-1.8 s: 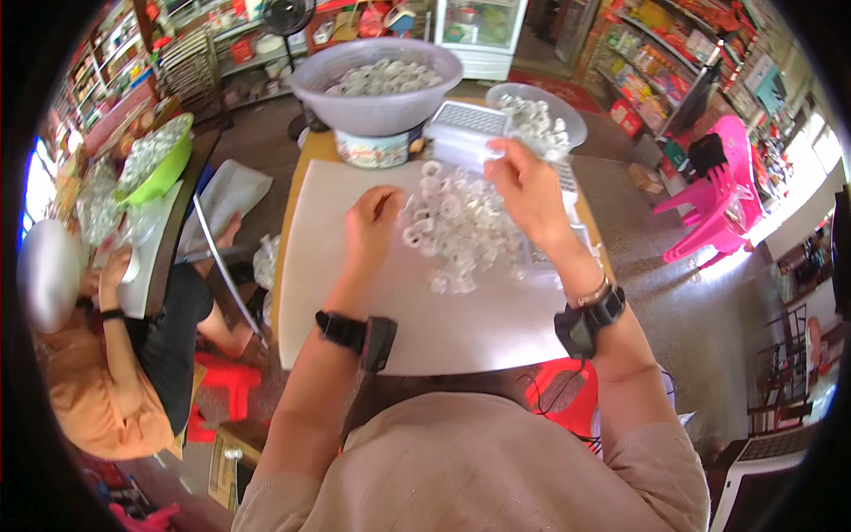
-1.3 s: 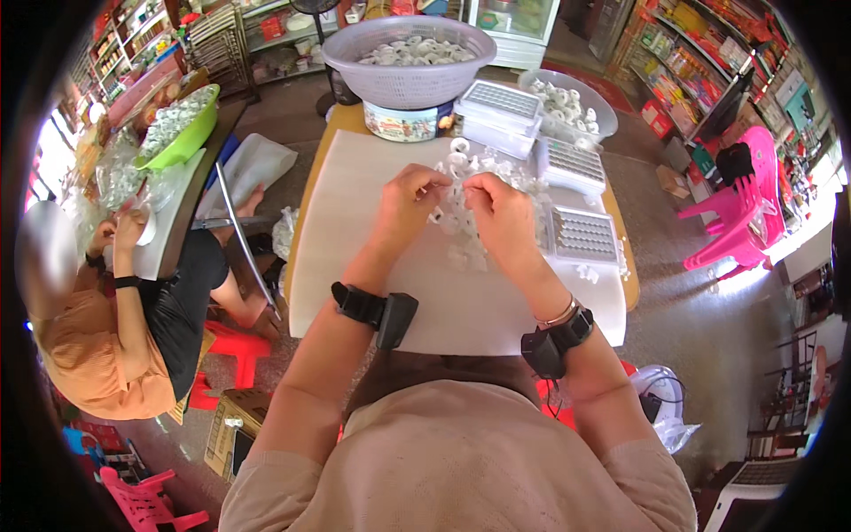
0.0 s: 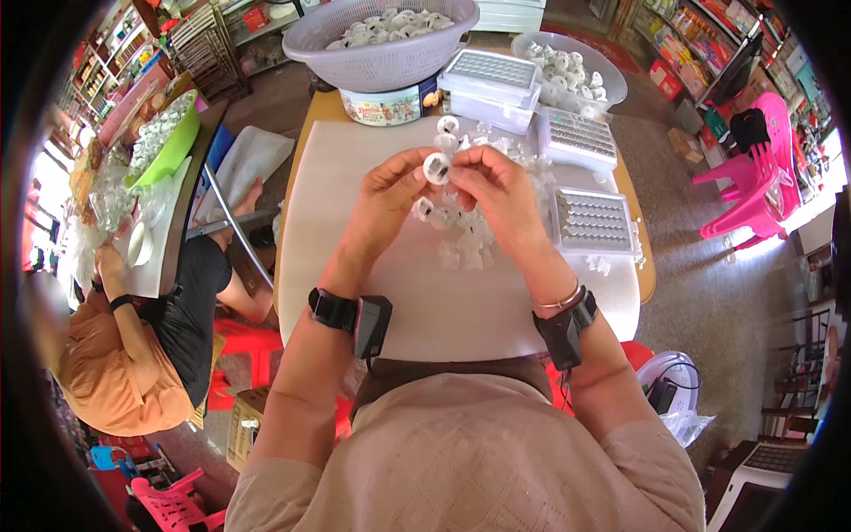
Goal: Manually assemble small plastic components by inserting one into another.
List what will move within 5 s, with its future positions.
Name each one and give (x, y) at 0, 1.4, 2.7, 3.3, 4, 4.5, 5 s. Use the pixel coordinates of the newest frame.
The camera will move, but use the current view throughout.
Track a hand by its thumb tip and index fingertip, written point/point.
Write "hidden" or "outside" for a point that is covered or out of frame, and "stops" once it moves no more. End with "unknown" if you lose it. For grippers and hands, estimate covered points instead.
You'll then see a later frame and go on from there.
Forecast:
round white plastic housing: (436, 168) (413, 153) (448, 179) (455, 188) (445, 176) (455, 179) (458, 184)
left hand: (425, 172)/(438, 156) (391, 154)/(414, 147) (430, 173)/(452, 167) (436, 185)/(457, 179) (426, 174)/(447, 166) (433, 176)/(456, 168) (440, 178)/(466, 175)
right hand: (457, 171)/(452, 170) (581, 192)/(578, 190) (466, 184)/(471, 179) (483, 187)/(489, 180) (571, 222)/(573, 223) (566, 225)/(570, 221) (471, 191)/(472, 186)

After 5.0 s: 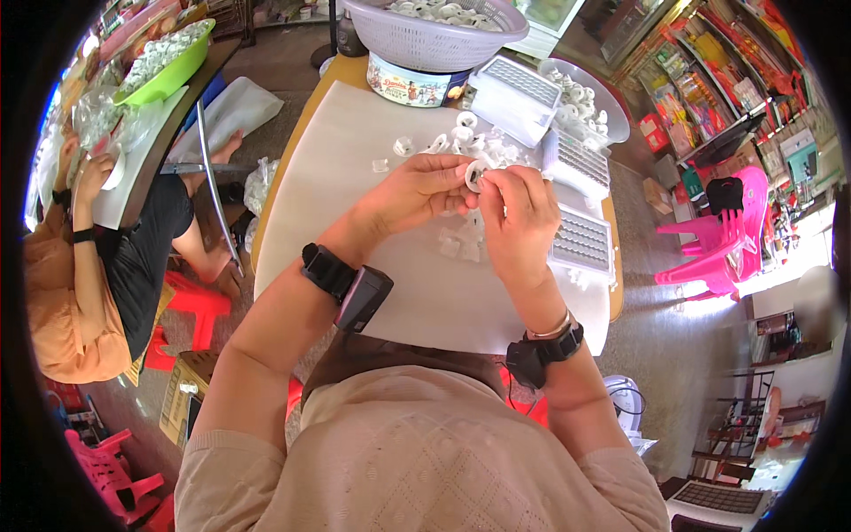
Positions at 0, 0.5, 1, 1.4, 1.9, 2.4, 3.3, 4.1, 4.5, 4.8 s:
round white plastic housing: (476, 176) (471, 184) (467, 191) (465, 194) (464, 184) (471, 182) (470, 186) (475, 178) (439, 133) (453, 148)
left hand: (460, 165)/(482, 169) (462, 174)/(481, 179) (461, 178)/(475, 186) (459, 181)/(476, 188) (454, 174)/(472, 183) (459, 172)/(473, 179) (461, 173)/(472, 177) (467, 175)/(478, 167) (424, 132)/(438, 129) (443, 150)/(452, 144)
right hand: (487, 185)/(493, 179) (478, 186)/(488, 181) (474, 194)/(480, 179) (478, 193)/(480, 183) (477, 184)/(474, 183) (482, 188)/(479, 171) (477, 199)/(484, 169) (490, 181)/(485, 180) (464, 214)/(465, 202) (484, 189)/(486, 179)

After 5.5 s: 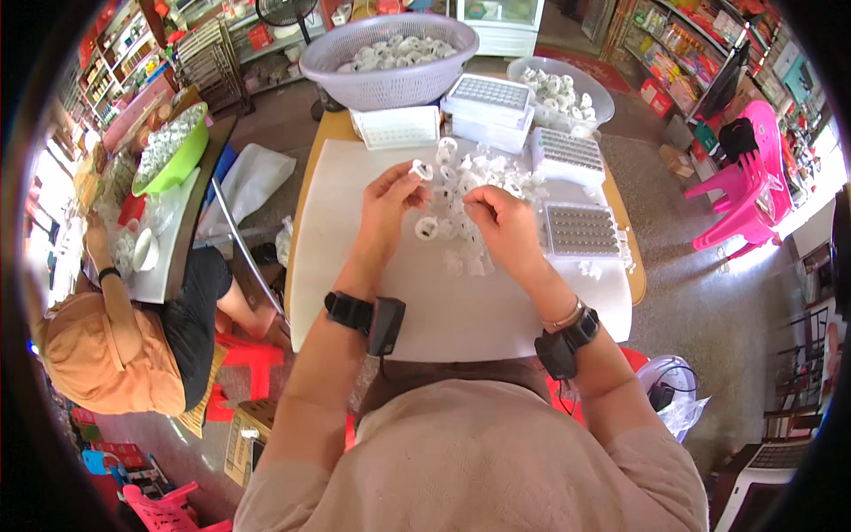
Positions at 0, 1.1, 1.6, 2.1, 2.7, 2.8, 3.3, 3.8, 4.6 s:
translucent plastic battery tray: (398, 126) (508, 75) (502, 93) (490, 92) (482, 95) (480, 94) (480, 96) stops
right hand: (474, 208)/(473, 202) (569, 83)/(570, 81) (545, 82)/(546, 86) (523, 79)/(533, 73) (480, 102)/(486, 88) (481, 103)/(486, 89) (487, 92)/(492, 88) (497, 234)/(500, 228) (531, 211)/(530, 210)

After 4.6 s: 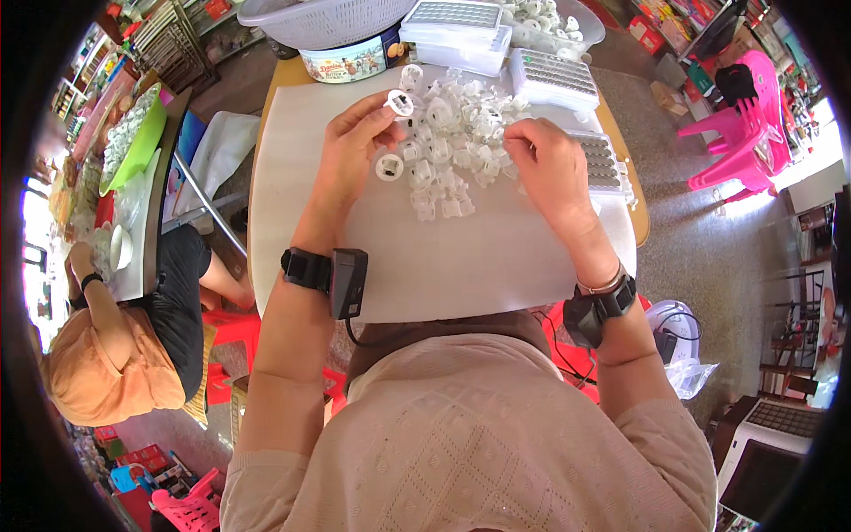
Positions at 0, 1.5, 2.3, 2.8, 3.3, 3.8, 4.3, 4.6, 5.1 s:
round white plastic housing: (399, 102) (400, 107) (397, 96) (421, 119) (427, 134) (437, 128) (437, 131) (432, 140) (535, 18)
small translucent plastic cover: hidden (436, 161) (416, 234) (438, 130) (431, 136) hidden hidden hidden hidden
left hand: (386, 108)/(398, 97) (388, 114)/(402, 97) (381, 105)/(398, 89) (407, 123)/(422, 103) (417, 135)/(434, 122) (417, 136)/(424, 120) (430, 142)/(434, 128) (426, 148)/(426, 138) (405, 119)/(410, 108)
right hand: (514, 140)/(514, 140) (449, 160)/(444, 154) (427, 236)/(435, 226) (453, 139)/(450, 128) (447, 142)/(444, 128) (448, 139)/(456, 118) (446, 142)/(447, 129) (444, 149)/(446, 136) (544, 27)/(552, 12)

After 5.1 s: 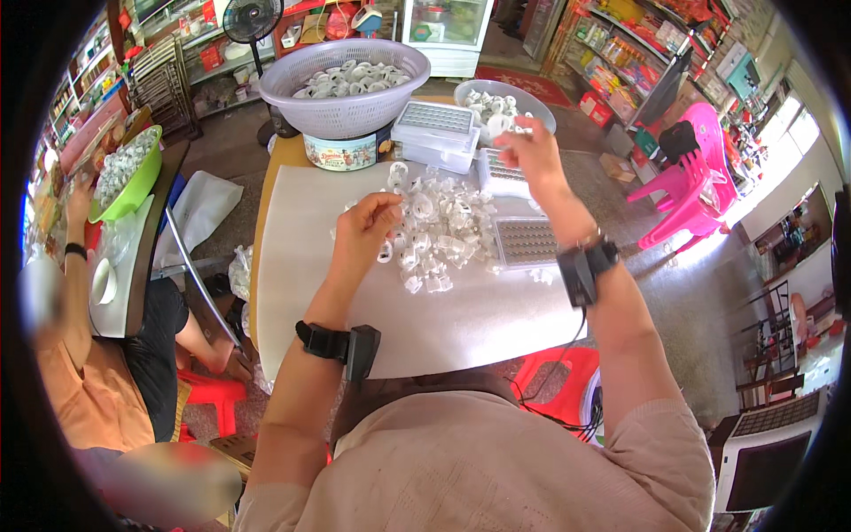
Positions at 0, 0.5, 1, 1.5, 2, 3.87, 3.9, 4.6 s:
round white plastic housing: (384, 251) (384, 251) (384, 251) (384, 251) (373, 255) (422, 240) (423, 239) (423, 248)
left hand: (396, 212)/(399, 203) (393, 214)/(390, 204) (435, 285)/(435, 244) (365, 272)/(370, 235) (363, 251)/(360, 241) (415, 241)/(432, 237) stops
right hand: (507, 136)/(513, 120) (480, 303)/(477, 295) (491, 294)/(484, 289) (491, 299)/(485, 292) (490, 305)/(484, 298) (467, 228)/(467, 230) (467, 227)/(467, 228) (441, 252)/(442, 246)

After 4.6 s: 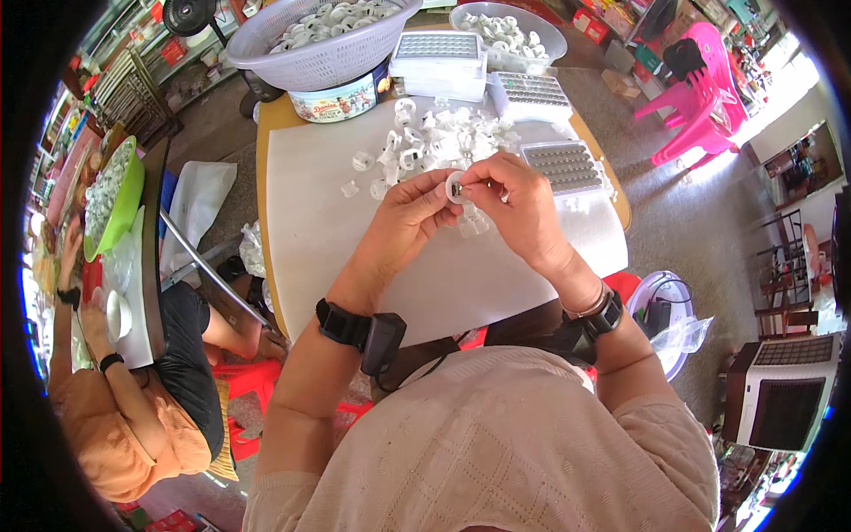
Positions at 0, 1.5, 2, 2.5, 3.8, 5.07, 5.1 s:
round white plastic housing: (456, 188) (460, 183) (454, 180) (452, 179) (464, 201) (465, 213) (466, 213)
left hand: (443, 184)/(461, 175) (444, 182)/(461, 172) (437, 179)/(454, 170) (435, 180)/(453, 169) (452, 196)/(469, 184) (456, 205)/(473, 200) (456, 205)/(473, 200)
right hand: (475, 188)/(474, 182) (510, 143)/(510, 148) (509, 171)/(510, 174) (501, 214)/(499, 210) (475, 203)/(470, 185) (475, 216)/(476, 206) (475, 217)/(476, 208)

